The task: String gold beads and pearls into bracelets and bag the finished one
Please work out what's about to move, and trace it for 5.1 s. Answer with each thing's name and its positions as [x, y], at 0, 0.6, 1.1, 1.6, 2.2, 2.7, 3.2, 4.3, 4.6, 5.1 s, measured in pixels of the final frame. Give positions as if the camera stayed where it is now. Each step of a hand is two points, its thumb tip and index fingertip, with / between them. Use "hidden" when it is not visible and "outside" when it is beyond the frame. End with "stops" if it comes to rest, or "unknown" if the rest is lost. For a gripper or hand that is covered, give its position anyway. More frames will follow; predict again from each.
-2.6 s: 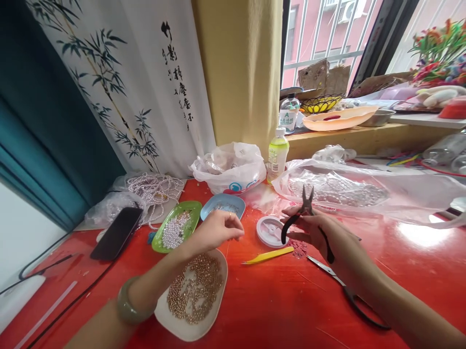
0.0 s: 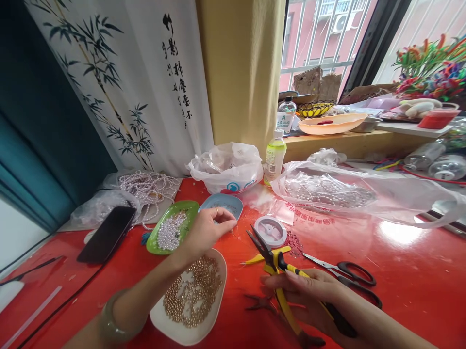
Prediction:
yellow and black long-nose pliers: [280, 266] [282, 247] [284, 246] [283, 245] [280, 245] [268, 245] [263, 245] [298, 227] stops
thin clear beading string with pearls: [236, 224] [245, 238] [251, 246] [246, 239] [254, 242] [245, 236] [246, 236] [234, 224] [236, 226] [233, 228]
left hand: [235, 222]/[234, 226] [244, 238]/[244, 240] [249, 244]/[249, 246] [245, 238]/[244, 242] [253, 241]/[253, 242] [249, 236]/[253, 233] [248, 236]/[251, 236] [235, 221]/[230, 220] [238, 222]/[232, 224] [235, 227]/[230, 228]
right hand: [286, 268]/[274, 283] [287, 249]/[268, 260] [287, 247]/[273, 261] [286, 247]/[274, 264] [273, 256]/[270, 264] [269, 256]/[264, 232] [269, 261]/[256, 251] [296, 237]/[294, 227] [295, 238]/[296, 231] [232, 230]/[232, 238]

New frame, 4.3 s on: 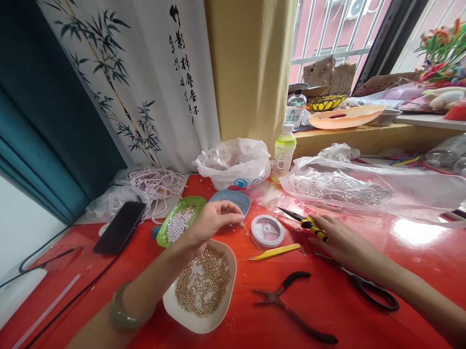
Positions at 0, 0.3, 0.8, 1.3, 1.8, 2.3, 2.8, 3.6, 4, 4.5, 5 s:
thin clear beading string with pearls: [244, 220] [246, 222] [243, 225] [236, 223] [233, 227] [234, 227] [236, 229] stops
left hand: [246, 217]/[240, 216] [248, 218]/[242, 220] [245, 223]/[240, 224] [194, 204]/[196, 205] [192, 209]/[195, 209] [198, 206]/[200, 206] [217, 215]/[218, 214] [231, 226]/[231, 223] stops
right hand: [307, 235]/[304, 225] [306, 236]/[306, 228] [242, 227]/[242, 234] [236, 223]/[239, 231] [234, 228]/[236, 234] [235, 226]/[236, 233] [237, 228]/[234, 223] [238, 231]/[241, 241] stops

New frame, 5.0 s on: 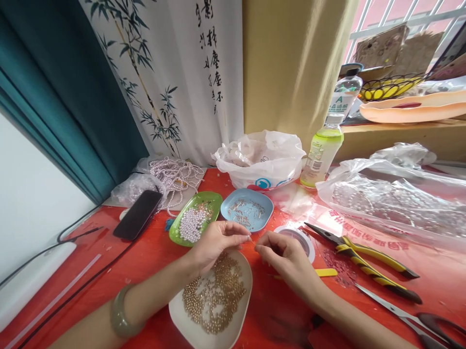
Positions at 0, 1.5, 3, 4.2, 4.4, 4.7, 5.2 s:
white dish of gold beads: [210, 298] [210, 298] [211, 291] [226, 276] stops
thin clear beading string with pearls: [255, 244] [252, 244] [253, 244] [253, 243] [251, 247] [249, 252] [250, 255]
left hand: [251, 238]/[249, 235] [251, 240]/[249, 236] [213, 244]/[221, 249] [226, 256]/[225, 260] [229, 249]/[230, 254] [246, 244]/[245, 245] [247, 249]/[247, 246]
right hand: [259, 247]/[260, 257] [256, 246]/[257, 259] [254, 247]/[253, 251] [258, 246]/[254, 250] [252, 252]/[248, 255] [249, 256]/[247, 267] [255, 262]/[252, 268]

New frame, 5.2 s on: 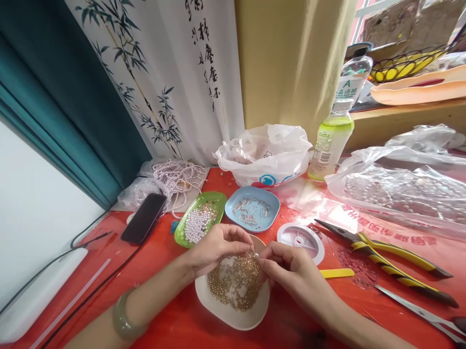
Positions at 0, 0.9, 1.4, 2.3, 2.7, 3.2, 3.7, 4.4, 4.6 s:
left hand: [253, 251]/[253, 247] [255, 251]/[254, 249] [245, 242]/[249, 240] [221, 229]/[225, 234] [209, 214]/[213, 214] [228, 222]/[228, 220] [249, 242]/[248, 238] [250, 243]/[250, 240] [252, 248]/[253, 245]
right hand: [263, 265]/[260, 272] [255, 257]/[254, 269] [255, 258]/[253, 264] [255, 255]/[255, 264] [256, 257]/[256, 265] [256, 255]/[256, 265] [259, 257]/[261, 268] stops

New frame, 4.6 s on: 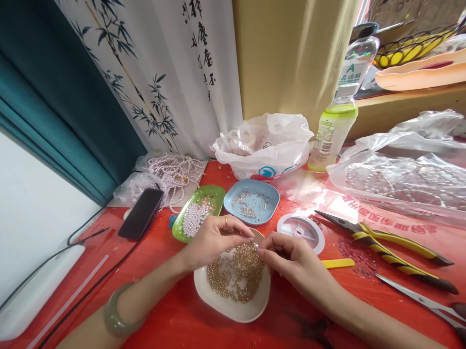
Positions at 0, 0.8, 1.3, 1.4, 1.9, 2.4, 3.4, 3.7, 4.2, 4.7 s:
left hand: [251, 241]/[252, 238] [243, 257]/[251, 265] [246, 262]/[246, 264] [245, 261]/[246, 263] [246, 235]/[244, 234] [250, 240]/[247, 238] [208, 201]/[209, 200] [211, 208]/[212, 207] [229, 211]/[228, 209] [248, 233]/[245, 230]

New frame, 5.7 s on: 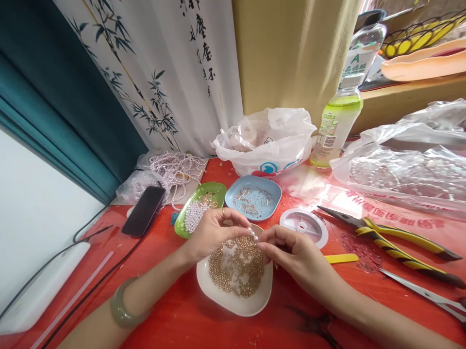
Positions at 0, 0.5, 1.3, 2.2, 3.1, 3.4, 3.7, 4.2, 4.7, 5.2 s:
thin clear beading string with pearls: [255, 238] [257, 243] [258, 241] [259, 243] [257, 244] [262, 236] [262, 236] [261, 236] [262, 246] [260, 249]
left hand: [251, 232]/[248, 229] [251, 233]/[249, 229] [252, 234]/[252, 231] [259, 243]/[257, 242] [255, 235]/[257, 237] [246, 223]/[249, 229] [250, 252]/[258, 256] [248, 243]/[249, 246] [252, 233]/[252, 233] [254, 232]/[253, 234]
right hand: [258, 243]/[259, 249] [256, 248]/[257, 243] [260, 243]/[260, 248] [263, 245]/[261, 251] [259, 247]/[258, 256] [265, 236]/[265, 248] [265, 234]/[264, 247] [264, 236]/[265, 249] [264, 250]/[266, 260] [266, 253]/[266, 263]

